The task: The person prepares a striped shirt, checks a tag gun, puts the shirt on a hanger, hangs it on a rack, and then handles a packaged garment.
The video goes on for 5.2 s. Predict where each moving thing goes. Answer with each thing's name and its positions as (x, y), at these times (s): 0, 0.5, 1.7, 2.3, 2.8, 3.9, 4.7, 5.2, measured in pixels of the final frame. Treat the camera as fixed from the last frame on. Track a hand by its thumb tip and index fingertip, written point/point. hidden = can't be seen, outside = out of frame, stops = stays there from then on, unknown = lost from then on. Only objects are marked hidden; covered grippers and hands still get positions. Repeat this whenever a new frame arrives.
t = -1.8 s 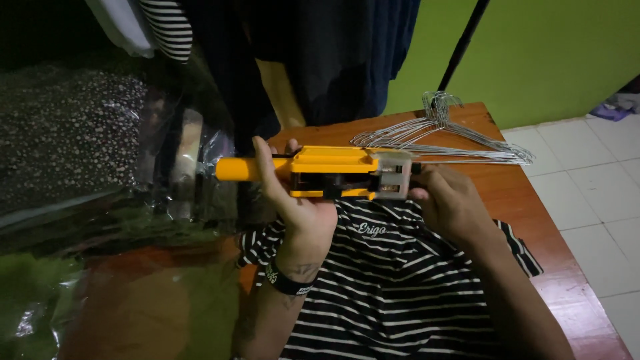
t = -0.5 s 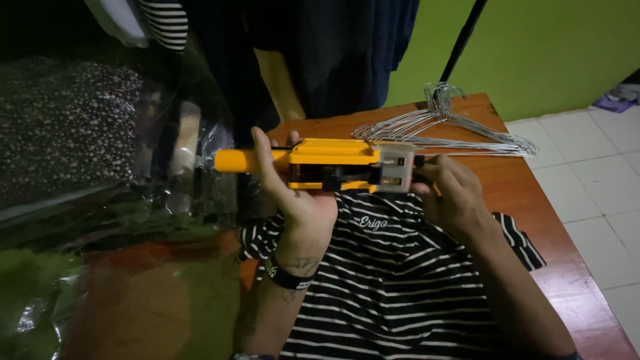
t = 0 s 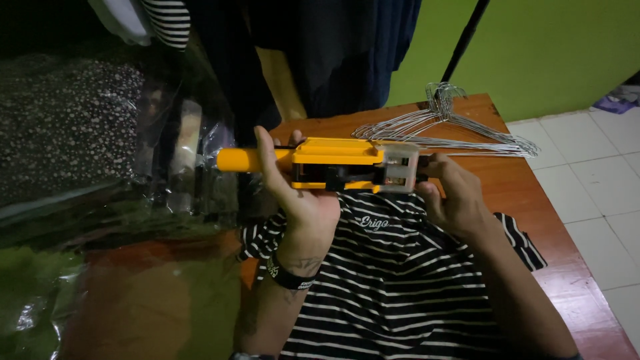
left hand: (296, 169)/(271, 135) (313, 170)/(270, 138) (318, 169)/(277, 143) (268, 161)/(264, 132) (327, 167)/(280, 142) (261, 158)/(266, 128) (259, 153)/(257, 128) (283, 161)/(265, 134)

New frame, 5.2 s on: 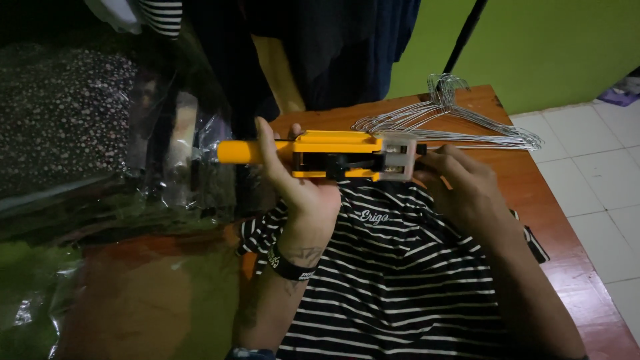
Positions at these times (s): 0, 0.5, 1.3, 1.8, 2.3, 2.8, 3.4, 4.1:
left hand: (283, 153)/(264, 125) (262, 135)/(281, 127) (267, 141)/(283, 132) (262, 144)/(280, 129) (265, 148)/(274, 127) (275, 153)/(267, 128) (264, 142)/(282, 127) (329, 158)/(282, 129)
right hand: (415, 175)/(422, 160) (415, 177)/(421, 160) (418, 171)/(423, 163) (418, 170)/(420, 165) (421, 167)/(420, 169) (422, 169)/(422, 170) (426, 163)/(426, 165) (426, 161)/(425, 163)

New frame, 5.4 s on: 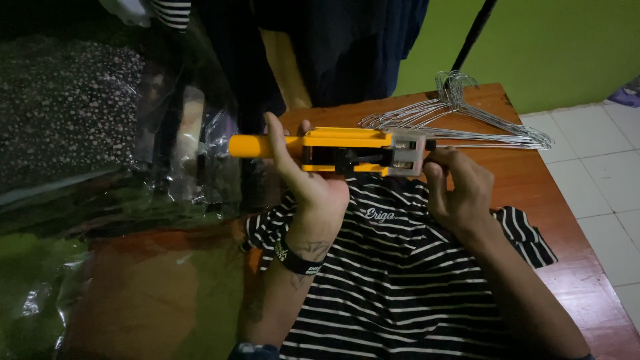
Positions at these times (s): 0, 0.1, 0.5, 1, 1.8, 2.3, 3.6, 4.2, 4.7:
left hand: (272, 134)/(285, 123) (271, 142)/(280, 119) (271, 133)/(284, 119) (276, 147)/(276, 121) (345, 159)/(288, 127) (341, 159)/(283, 128) (274, 145)/(274, 118) (322, 151)/(283, 122) (343, 159)/(287, 128)
right hand: (429, 160)/(431, 160) (431, 159)/(433, 160) (432, 162)/(436, 157) (427, 162)/(438, 156) (436, 156)/(443, 146) (438, 154)/(431, 143) (440, 155)/(436, 137) stops

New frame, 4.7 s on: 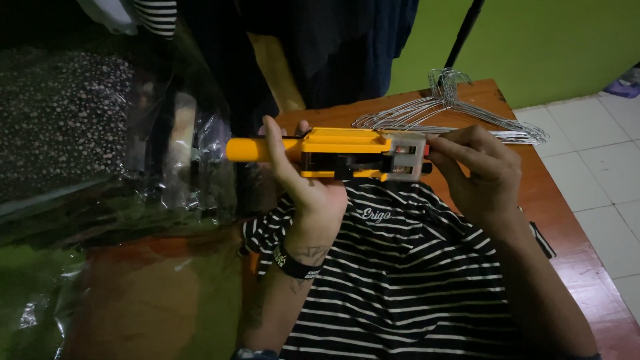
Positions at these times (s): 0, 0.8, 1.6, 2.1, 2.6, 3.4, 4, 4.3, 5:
left hand: (339, 159)/(280, 129) (335, 159)/(289, 130) (339, 162)/(282, 131) (346, 166)/(280, 130) (346, 160)/(285, 134) (281, 148)/(285, 124) (322, 157)/(282, 128) (344, 157)/(288, 135) (352, 162)/(284, 133)
right hand: (431, 154)/(430, 136) (432, 156)/(430, 139) (429, 162)/(434, 142) (431, 155)/(431, 145) (433, 161)/(434, 149) (432, 159)/(438, 144) (438, 154)/(441, 148) (433, 159)/(440, 148) (435, 156)/(436, 153)

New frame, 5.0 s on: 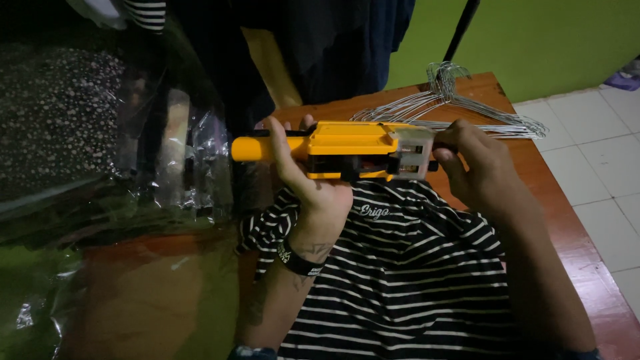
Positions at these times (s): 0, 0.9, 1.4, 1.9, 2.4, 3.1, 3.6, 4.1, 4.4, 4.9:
left hand: (351, 157)/(280, 129) (357, 158)/(282, 129) (350, 153)/(279, 131) (348, 157)/(281, 132) (347, 156)/(276, 129) (352, 163)/(286, 130) (359, 165)/(290, 132) (353, 162)/(283, 132) (356, 159)/(284, 132) (275, 137)/(288, 123)
right hand: (435, 151)/(436, 147) (431, 155)/(439, 137) (430, 146)/(432, 135) (432, 153)/(435, 136) (431, 149)/(432, 130) (438, 158)/(434, 140) (445, 155)/(437, 139) (440, 152)/(439, 138) (440, 154)/(440, 137) (438, 156)/(435, 144)

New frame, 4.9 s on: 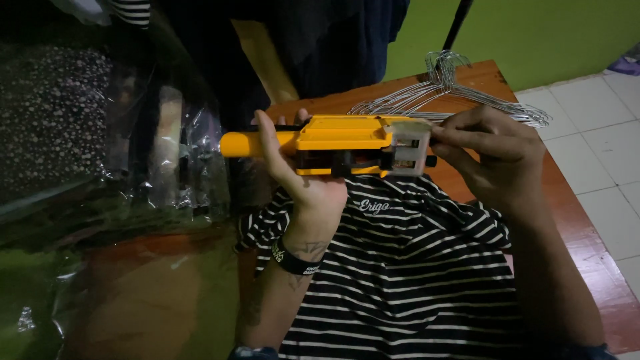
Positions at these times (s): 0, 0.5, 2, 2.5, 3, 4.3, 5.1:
yellow price tag gun: (336, 146) (337, 144) (336, 145) (337, 145) (336, 146) (386, 116) (381, 156)
left hand: (264, 128)/(280, 113) (317, 147)/(270, 115) (335, 152)/(267, 116) (344, 153)/(279, 123) (343, 154)/(277, 124) (282, 78)/(292, 67) (335, 182)/(329, 152)
right hand: (436, 146)/(434, 133) (434, 147)/(438, 130) (431, 146)/(435, 134) (431, 147)/(434, 132) (431, 147)/(432, 131) (431, 147)/(454, 96) (439, 172)/(442, 122)

